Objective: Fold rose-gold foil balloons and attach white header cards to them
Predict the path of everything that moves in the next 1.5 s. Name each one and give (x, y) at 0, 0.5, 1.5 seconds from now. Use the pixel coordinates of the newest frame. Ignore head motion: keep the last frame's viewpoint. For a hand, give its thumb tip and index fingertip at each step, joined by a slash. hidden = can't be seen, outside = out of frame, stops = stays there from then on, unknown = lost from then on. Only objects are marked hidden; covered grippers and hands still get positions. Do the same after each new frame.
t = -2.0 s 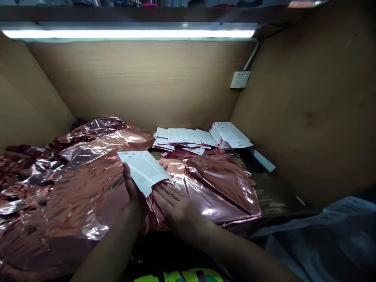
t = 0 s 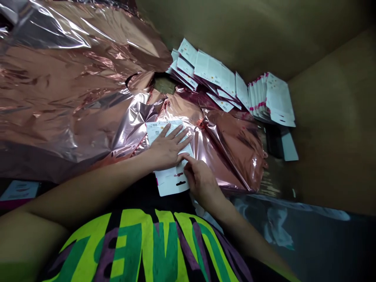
white printed card pouch: (170, 157) (170, 157) (168, 145)
left hand: (188, 153)/(191, 137) (186, 152)/(191, 138) (157, 175)/(170, 167)
right hand: (188, 170)/(182, 156) (187, 170)/(180, 153) (179, 169)/(180, 160)

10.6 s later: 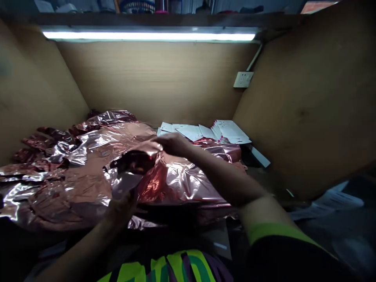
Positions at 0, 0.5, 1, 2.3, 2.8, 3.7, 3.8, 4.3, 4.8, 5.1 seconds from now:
rose-gold foil balloon: (141, 174) (170, 193) (182, 174) (185, 179) (182, 183) (182, 184) (183, 183) (183, 183) (184, 179) (190, 179)
left hand: (135, 195)/(136, 183) (147, 206)/(162, 200) (155, 160)/(163, 155) (166, 204)/(178, 192) (162, 183)/(162, 189) (164, 198)/(183, 191) (164, 199)/(183, 191) (163, 198)/(180, 192) (178, 174)/(171, 179) (187, 175)/(184, 175)
right hand: (162, 145)/(153, 144) (201, 207)/(190, 203) (215, 160)/(207, 155) (214, 183)/(214, 177) (212, 183)/(214, 186) (185, 173)/(183, 172) (185, 171)/(186, 174) (185, 190)/(184, 178) (208, 176)/(209, 178) (204, 177)/(205, 179)

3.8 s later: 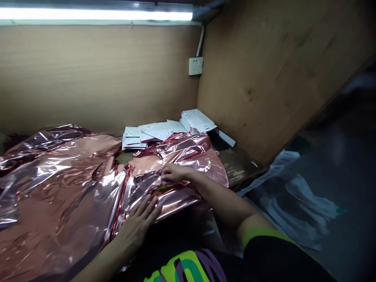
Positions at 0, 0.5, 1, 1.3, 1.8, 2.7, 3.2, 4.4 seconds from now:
rose-gold foil balloon: (162, 194) (161, 194) (161, 189) (167, 187) (166, 182) (161, 196) (157, 199) (159, 202)
left hand: (144, 221)/(163, 204) (141, 221)/(160, 205) (151, 189)/(147, 194) (163, 185)/(160, 184) (157, 180)/(157, 179) (155, 209)/(164, 197) (150, 219)/(156, 209) (152, 237)/(152, 214)
right hand: (161, 180)/(162, 182) (165, 203)/(161, 188) (185, 177)/(187, 178) (181, 179)/(183, 180) (177, 168)/(179, 167) (167, 192)/(163, 187) (169, 215)/(161, 209) (171, 226)/(158, 219)

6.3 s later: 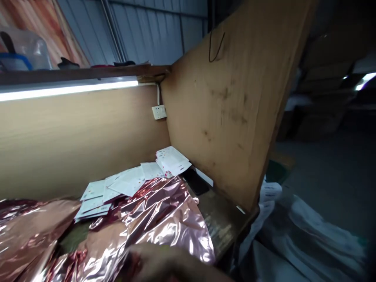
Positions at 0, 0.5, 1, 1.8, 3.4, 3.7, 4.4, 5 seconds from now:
rose-gold foil balloon: (130, 266) (184, 167) outside outside outside outside hidden hidden
white printed card pouch: (173, 160) (173, 160) (142, 194) outside outside outside outside outside
right hand: outside/(125, 263) (182, 164)/(185, 165) outside outside unknown

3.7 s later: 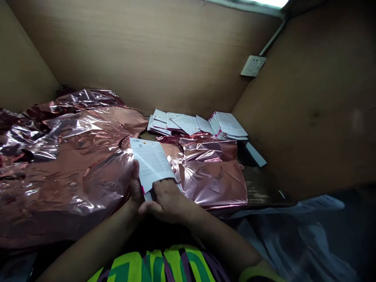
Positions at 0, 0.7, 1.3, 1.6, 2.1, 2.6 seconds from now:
white printed card pouch: (144, 168) (165, 190) (167, 191) (167, 192) (171, 189) (159, 183)
right hand: (131, 225)/(143, 185) (174, 209)/(172, 202) (179, 194)/(172, 184) (178, 192)/(170, 179) (197, 227)/(199, 225) (174, 200)/(173, 193)

